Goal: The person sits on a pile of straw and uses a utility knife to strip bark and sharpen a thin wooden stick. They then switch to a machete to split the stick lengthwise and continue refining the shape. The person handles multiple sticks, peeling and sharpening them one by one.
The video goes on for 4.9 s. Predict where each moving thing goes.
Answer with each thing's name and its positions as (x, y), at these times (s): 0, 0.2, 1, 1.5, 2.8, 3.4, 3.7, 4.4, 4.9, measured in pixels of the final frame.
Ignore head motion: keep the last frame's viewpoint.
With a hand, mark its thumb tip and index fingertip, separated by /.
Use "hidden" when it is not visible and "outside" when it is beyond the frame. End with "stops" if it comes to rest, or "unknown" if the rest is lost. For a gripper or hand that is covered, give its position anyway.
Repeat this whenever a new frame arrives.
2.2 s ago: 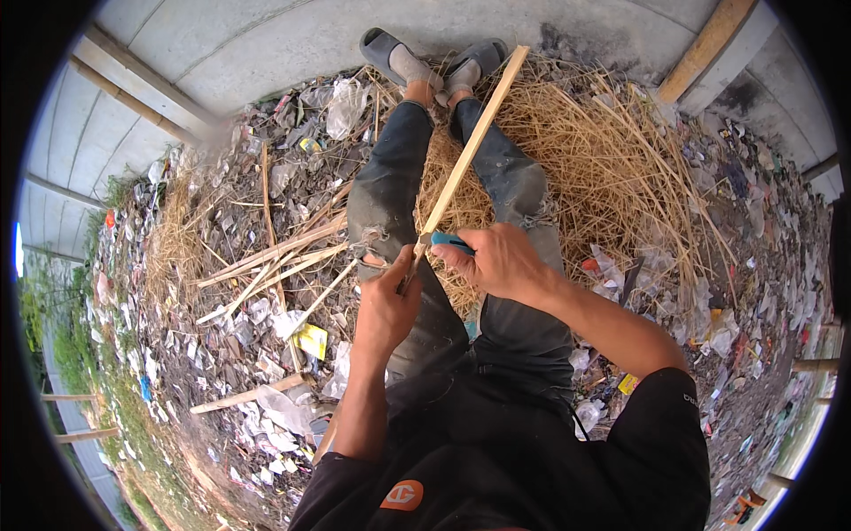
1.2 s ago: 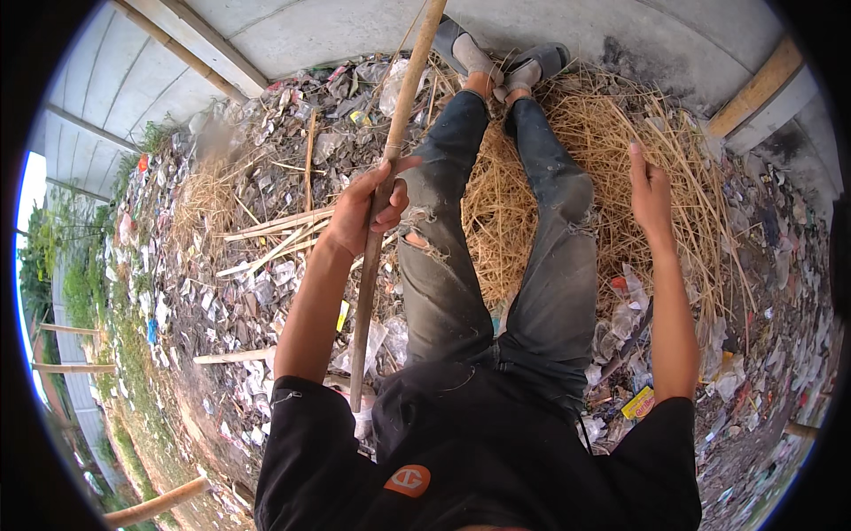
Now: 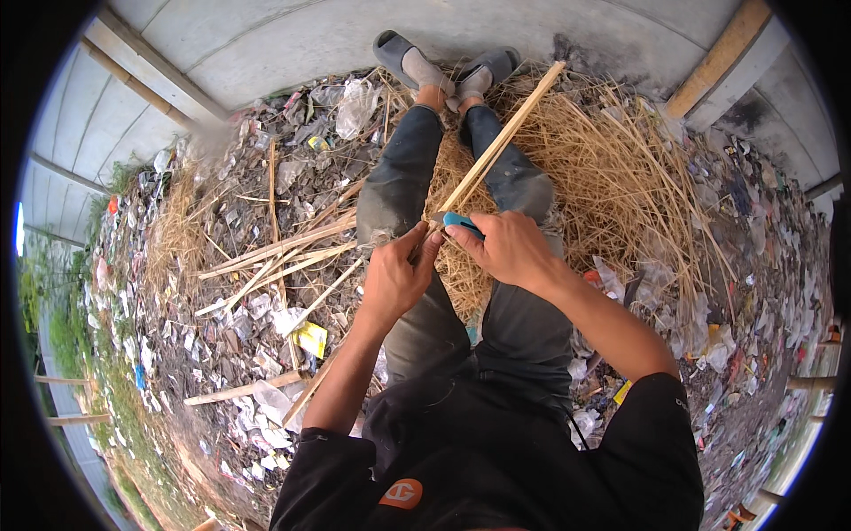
long flat bamboo strip: (428, 232) (421, 262) (449, 239) (436, 290) (409, 289) (388, 308) (397, 306) (400, 267) (433, 229)
blue utility knife: (460, 223) (559, 140) (528, 241) (600, 144) (580, 115) (592, 112) (583, 116) (632, 179) (673, 236)
left hand: (434, 235)/(423, 224) (425, 270)/(412, 259) (449, 243)/(441, 252) (435, 295)/(427, 298) (414, 302)/(407, 305) (389, 316)/(385, 321) (393, 318)/(385, 325) (376, 279)/(351, 261) (355, 238)/(380, 221)
right hand: (456, 224)/(483, 231) (539, 146)/(551, 180) (480, 241)/(507, 249) (572, 138)/(590, 169) (548, 120)/(567, 151) (562, 111)/(572, 129) (547, 118)/(556, 134) (601, 158)/(594, 173) (624, 209)/(620, 223)

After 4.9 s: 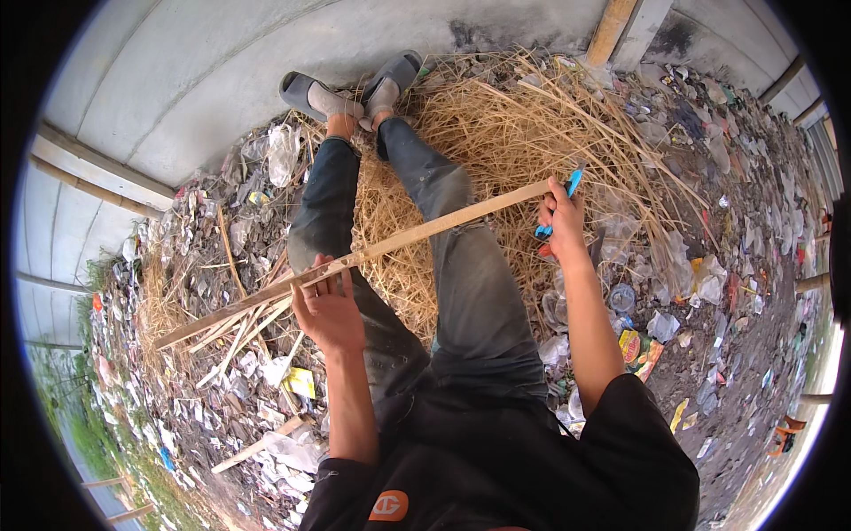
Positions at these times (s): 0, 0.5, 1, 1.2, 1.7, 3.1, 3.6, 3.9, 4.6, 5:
long flat bamboo strip: (352, 259) (334, 247) (393, 131) (418, 99) (405, 118) (359, 169) (351, 179) (354, 168) (355, 262) (379, 305)
blue utility knife: (560, 203) (551, 298) (546, 312) (546, 312) (546, 312) (546, 312) (546, 312) (546, 312) (546, 312) (533, 306)
dark machete: (594, 252) (594, 252) (593, 278) (598, 277) (621, 246) (535, 267) (536, 256) (523, 276) (612, 266) (612, 266)
left hand: (286, 287)/(307, 264) (252, 261)/(326, 241) (461, 171)/(475, 182) (496, 173)/(494, 184) (477, 167)/(480, 184) (449, 180)/(455, 197) (446, 197)/(448, 201) (449, 198)/(453, 207) (284, 265)/(317, 256) (342, 355)/(373, 351)
right hand: (550, 177)/(551, 192) (552, 285)/(559, 288) (569, 328)/(580, 321) (580, 322)/(592, 322) (587, 307)/(599, 297) (539, 305)/(546, 287) (540, 308)/(548, 287) (533, 321)/(537, 304) (545, 316)/(553, 305) (529, 318)/(538, 309)

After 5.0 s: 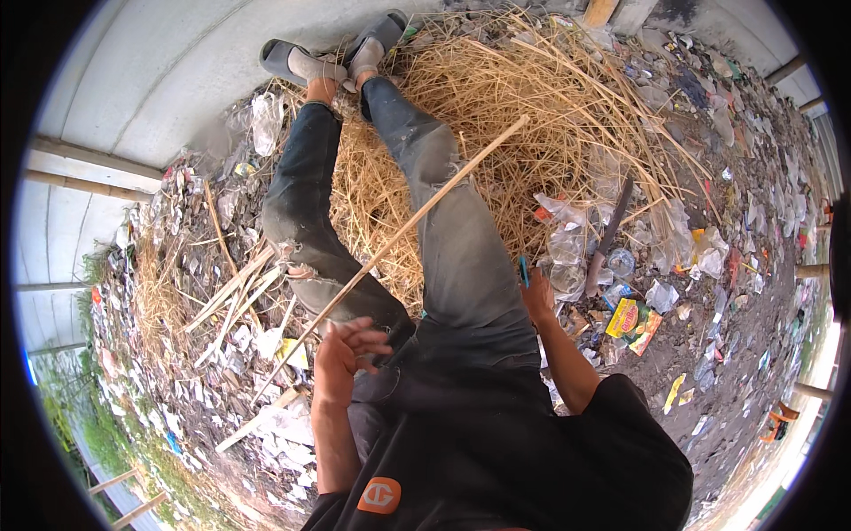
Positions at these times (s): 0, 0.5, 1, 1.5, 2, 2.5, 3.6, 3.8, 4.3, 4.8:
long flat bamboo strip: (362, 272) (349, 252) (398, 250) (402, 252) (403, 251) (389, 310) (387, 248) (383, 317) (381, 265) (382, 273)
blue utility knife: (524, 272) (526, 243) (393, 201) (350, 228) (368, 262) (547, 114) (345, 248) (511, 104) (323, 269) (343, 290)
left hand: (324, 326)/(357, 320) (361, 251)/(349, 237) (400, 253)/(395, 252) (404, 255)/(397, 250) (412, 257)/(401, 231) (397, 311)/(392, 296) (391, 265)/(383, 272) (383, 314)/(376, 319) (388, 271)/(383, 278) (389, 285)/(386, 287)
right hand: (523, 283)/(533, 274) (545, 241)/(541, 237) (488, 196)/(474, 195) (458, 226)/(460, 234) (426, 262)/(453, 269) (554, 114)/(564, 151) (420, 229)/(454, 233) (535, 108)/(552, 147) (415, 255)/(455, 262) (408, 285)/(446, 280)

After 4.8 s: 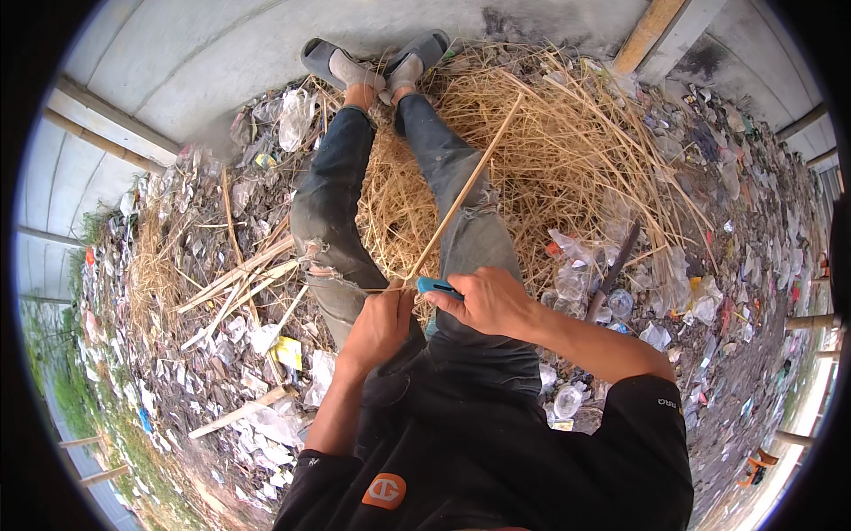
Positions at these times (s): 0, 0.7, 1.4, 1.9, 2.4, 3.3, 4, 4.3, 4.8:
long flat bamboo strip: (404, 284) (403, 285) (409, 263) (391, 283) (355, 334) (378, 247) (298, 240) (351, 226) (377, 240)
blue utility knife: (439, 288) (431, 282) (441, 253) (444, 231) (584, 137) (425, 242) (533, 201) (490, 214) (460, 228)
left hand: (410, 297)/(406, 298) (405, 302)/(399, 308) (414, 271)/(406, 280) (398, 289)/(386, 293) (362, 337)/(355, 342) (406, 237)/(403, 258) (330, 237)/(328, 262) (385, 227)/(348, 207) (374, 241)/(386, 245)
right hand: (432, 299)/(465, 299) (429, 282)/(456, 281) (435, 257)/(467, 272) (444, 230)/(476, 242) (574, 133)/(584, 164) (415, 253)/(447, 245) (513, 213)/(545, 222) (479, 229)/(514, 225) (446, 240)/(477, 241)

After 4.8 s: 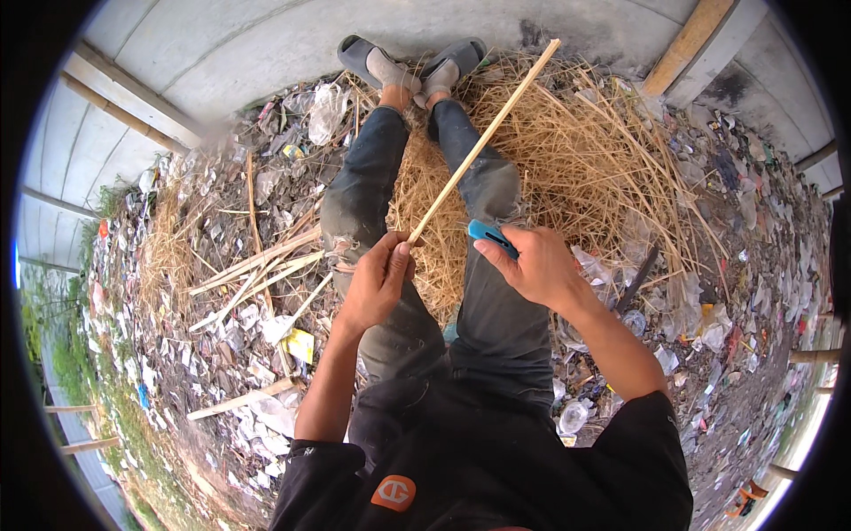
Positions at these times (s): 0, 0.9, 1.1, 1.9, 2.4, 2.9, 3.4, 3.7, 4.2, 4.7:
long flat bamboo strip: (408, 243) (406, 307) (395, 308) (420, 250) (393, 291) (415, 261) (404, 278) (380, 360) (401, 242) (422, 302)
blue utility knife: (492, 238) (618, 152) (622, 152) (452, 253) (570, 150) (447, 264) (475, 181) (611, 104) (470, 209) (535, 129)
left hand: (406, 244)/(417, 248) (409, 310)/(401, 303) (397, 306)/(403, 316) (422, 257)/(414, 242) (396, 298)/(391, 285) (417, 270)/(406, 254) (409, 287)/(400, 272) (384, 355)/(380, 340) (405, 250)/(396, 233) (421, 304)/(416, 287)
right hand: (479, 249)/(507, 252) (604, 149)/(611, 188) (617, 150)/(623, 190) (444, 263)/(479, 265) (563, 157)/(576, 192) (437, 276)/(468, 278) (464, 193)/(494, 194) (603, 97)/(616, 138) (458, 216)/(493, 228) (513, 144)/(536, 179)

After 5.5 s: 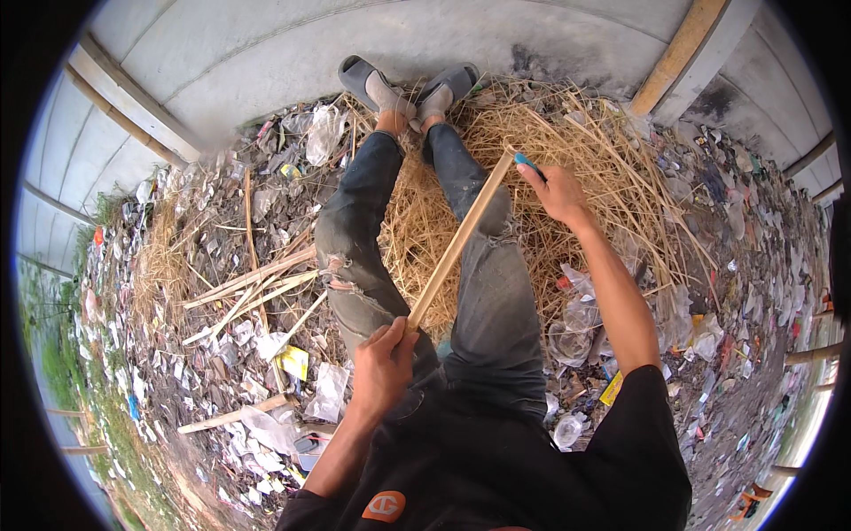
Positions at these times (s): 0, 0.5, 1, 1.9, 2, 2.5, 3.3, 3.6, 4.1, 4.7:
long flat bamboo strip: (410, 327) (394, 316) (399, 316) (406, 308) (410, 299) (412, 291) (417, 294) (423, 288) (439, 289) (378, 267)
blue utility knife: (529, 167) (512, 188) (508, 190) (466, 206) (463, 208) (455, 222) (453, 272) (464, 281) (475, 310) (555, 191)
left hand: (410, 332)/(405, 315) (397, 326)/(391, 309) (400, 325)/(395, 307) (407, 315)/(399, 298) (412, 309)/(405, 293) (413, 298)/(406, 282) (419, 301)/(412, 284) (425, 296)/(419, 280) (432, 297)/(433, 283) (376, 273)/(370, 256)
right hand: (507, 181)/(529, 208) (501, 191)/(526, 204) (506, 186)/(506, 201) (466, 213)/(483, 241) (460, 216)/(473, 245) (453, 232)/(467, 258) (443, 260)/(469, 295) (447, 262)/(479, 302) (456, 302)/(493, 326) (523, 201)/(534, 199)

